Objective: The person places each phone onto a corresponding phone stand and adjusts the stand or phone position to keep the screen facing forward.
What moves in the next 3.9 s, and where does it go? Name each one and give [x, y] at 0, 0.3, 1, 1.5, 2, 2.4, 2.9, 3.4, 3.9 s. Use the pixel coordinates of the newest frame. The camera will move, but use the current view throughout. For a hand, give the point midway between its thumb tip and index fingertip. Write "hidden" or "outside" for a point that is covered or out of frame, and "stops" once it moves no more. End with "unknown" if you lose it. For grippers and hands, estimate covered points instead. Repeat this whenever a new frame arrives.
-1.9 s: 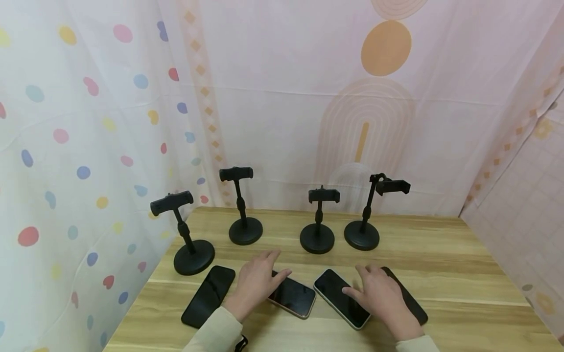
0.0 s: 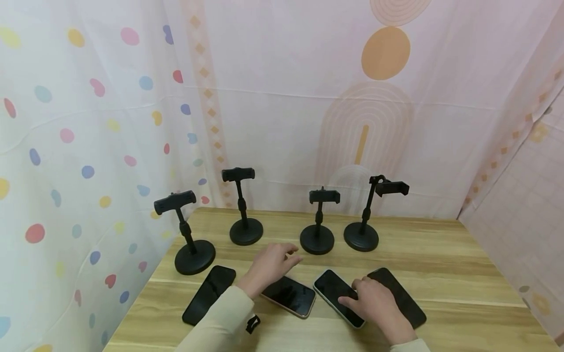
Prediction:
left hand: [288, 252] [289, 245] [292, 226] [295, 210] [300, 192] [303, 192] stops

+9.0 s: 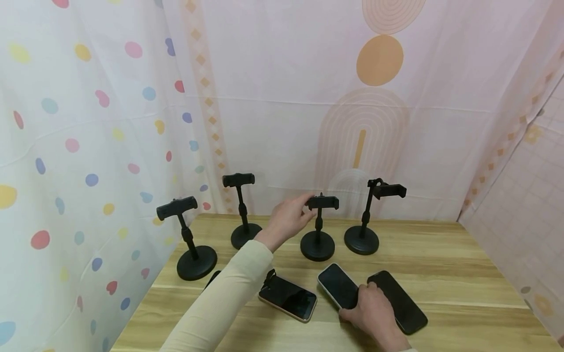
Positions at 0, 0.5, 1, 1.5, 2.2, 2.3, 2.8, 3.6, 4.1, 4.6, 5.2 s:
phone with white case: [343, 291] [343, 280] [344, 268] [343, 259] [341, 250] [341, 249] [340, 242] [334, 231] [328, 224] [327, 216] [325, 209]
black phone stand: [318, 226] [319, 225] [319, 225] [318, 225] [318, 225] [318, 225] [317, 227] [316, 234] [314, 238] stops
right hand: [338, 303] [338, 291] [338, 278] [336, 269] [332, 260] [332, 260] [330, 252] [323, 242] [316, 236] [313, 227] [308, 220]

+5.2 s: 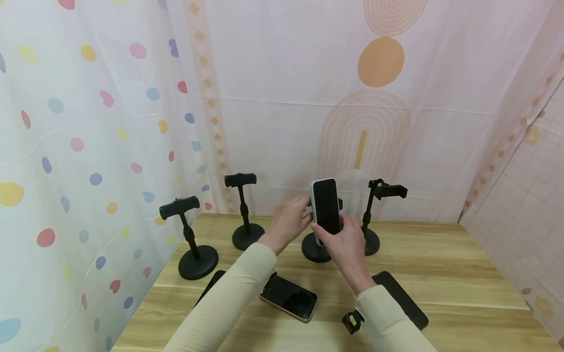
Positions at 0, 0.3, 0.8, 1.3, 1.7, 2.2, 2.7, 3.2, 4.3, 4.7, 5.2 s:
right hand: [309, 220] [309, 218] [310, 216] [310, 216] [313, 215] [314, 216] [315, 215] [315, 213] [313, 212] [315, 199] [315, 197]

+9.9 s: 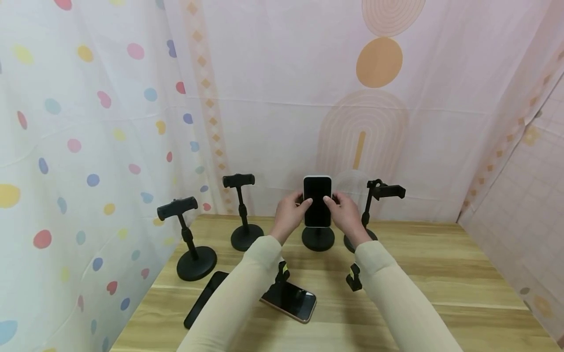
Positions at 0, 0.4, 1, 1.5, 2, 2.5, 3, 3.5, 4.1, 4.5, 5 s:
left hand: [297, 198] [297, 197] [291, 205] [282, 217] [281, 231] [276, 248] [269, 259] [266, 262] [266, 265] stops
right hand: [314, 194] [314, 195] [320, 204] [327, 210] [337, 217] [351, 220] [375, 210] [378, 188] [365, 189] [361, 190] [365, 193]

